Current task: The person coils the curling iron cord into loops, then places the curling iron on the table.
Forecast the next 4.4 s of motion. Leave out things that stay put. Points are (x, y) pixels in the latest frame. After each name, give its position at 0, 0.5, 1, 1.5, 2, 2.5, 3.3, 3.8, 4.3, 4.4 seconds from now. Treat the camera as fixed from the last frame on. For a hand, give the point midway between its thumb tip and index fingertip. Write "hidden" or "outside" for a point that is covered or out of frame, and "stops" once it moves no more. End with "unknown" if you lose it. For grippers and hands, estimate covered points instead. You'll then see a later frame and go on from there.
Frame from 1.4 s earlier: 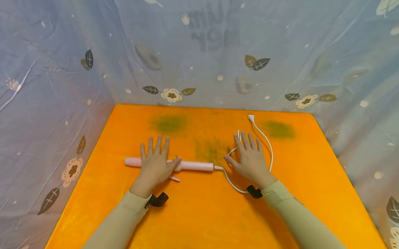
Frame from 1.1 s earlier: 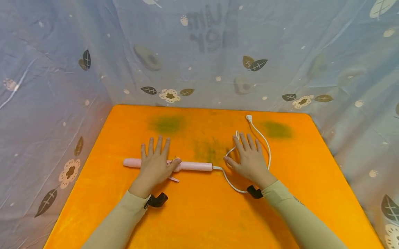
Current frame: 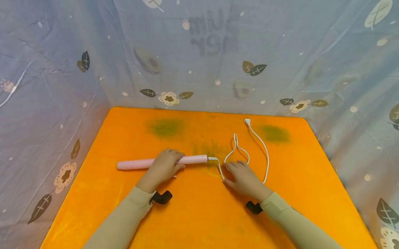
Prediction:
pink curling iron with white cord: (165, 163) (162, 163) (162, 163) (163, 163) (162, 163) (163, 161) (173, 173) (176, 172) (174, 165) (174, 163)
left hand: (186, 163) (184, 162) (185, 162) (185, 162) (185, 162) (183, 159) (197, 176) (198, 173) (195, 162) (194, 160)
right hand: (224, 173) (223, 176) (223, 177) (223, 177) (224, 181) (225, 187) (219, 167) (223, 157) (218, 168) (218, 171)

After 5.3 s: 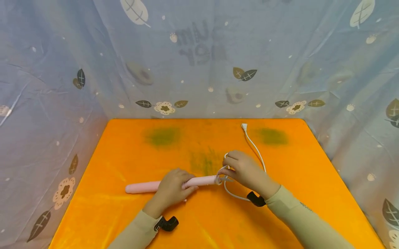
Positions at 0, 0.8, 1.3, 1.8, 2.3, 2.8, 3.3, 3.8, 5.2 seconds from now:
pink curling iron with white cord: (173, 184) (168, 183) (165, 178) (165, 179) (165, 180) (165, 180) (166, 179) (166, 177) (170, 165)
left hand: (197, 184) (189, 182) (186, 175) (189, 177) (189, 177) (190, 178) (193, 174) (192, 176) (192, 164)
right hand: (223, 173) (210, 171) (209, 182) (212, 184) (217, 181) (207, 182) (204, 171) (212, 161) (213, 165)

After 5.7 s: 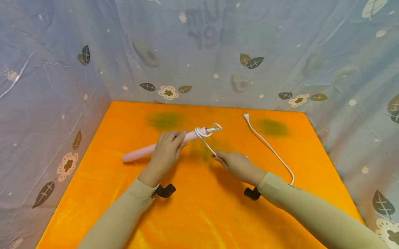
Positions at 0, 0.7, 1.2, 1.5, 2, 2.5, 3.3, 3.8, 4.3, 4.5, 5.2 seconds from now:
pink curling iron with white cord: (166, 145) (168, 150) (175, 158) (177, 161) (175, 158) (172, 151) (171, 148) (172, 154) (173, 158) (173, 158) (175, 162)
left hand: (187, 138) (191, 144) (200, 159) (202, 163) (198, 159) (195, 148) (194, 145) (196, 154) (197, 159) (198, 160) (201, 165)
right hand: (216, 161) (214, 160) (217, 145) (217, 140) (213, 145) (213, 155) (215, 162) (214, 154) (213, 152) (212, 149) (210, 148)

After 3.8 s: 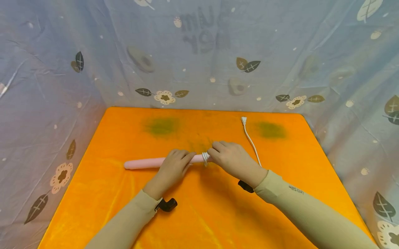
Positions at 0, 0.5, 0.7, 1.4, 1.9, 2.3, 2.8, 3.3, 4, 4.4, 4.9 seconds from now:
pink curling iron with white cord: (170, 161) (171, 165) (171, 165) (172, 170) (176, 171) (177, 166) (173, 160) (169, 162) (172, 172) (176, 178) (172, 160)
left hand: (195, 160) (196, 165) (196, 166) (199, 172) (201, 174) (200, 167) (195, 156) (194, 158) (200, 173) (203, 181) (193, 156)
right hand: (213, 160) (211, 158) (210, 155) (209, 154) (215, 153) (216, 161) (212, 173) (211, 178) (210, 163) (215, 153) (215, 148)

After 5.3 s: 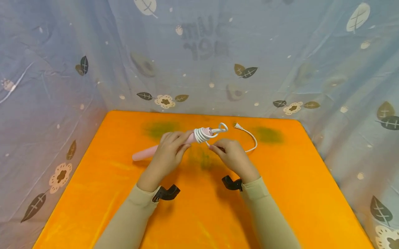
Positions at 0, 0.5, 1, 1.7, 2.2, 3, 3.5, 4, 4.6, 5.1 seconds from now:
pink curling iron with white cord: (172, 145) (171, 140) (172, 144) (176, 157) (179, 160) (178, 148) (173, 144) (173, 145) (174, 150) (168, 149)
left hand: (192, 139) (192, 136) (194, 139) (202, 159) (202, 164) (197, 147) (192, 140) (193, 140) (196, 149) (190, 146)

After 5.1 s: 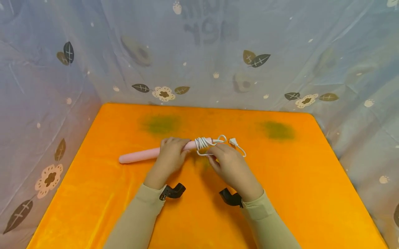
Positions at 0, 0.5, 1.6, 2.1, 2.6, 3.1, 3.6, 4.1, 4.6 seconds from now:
pink curling iron with white cord: (166, 151) (178, 161) (173, 145) (171, 144) (164, 141) (172, 152) (176, 164) (178, 165) (178, 169)
left hand: (192, 146) (205, 164) (194, 143) (192, 140) (185, 132) (198, 148) (204, 165) (205, 168) (203, 172)
right hand: (208, 157) (223, 144) (206, 157) (204, 158) (202, 158) (205, 156) (212, 155) (216, 156) (219, 157)

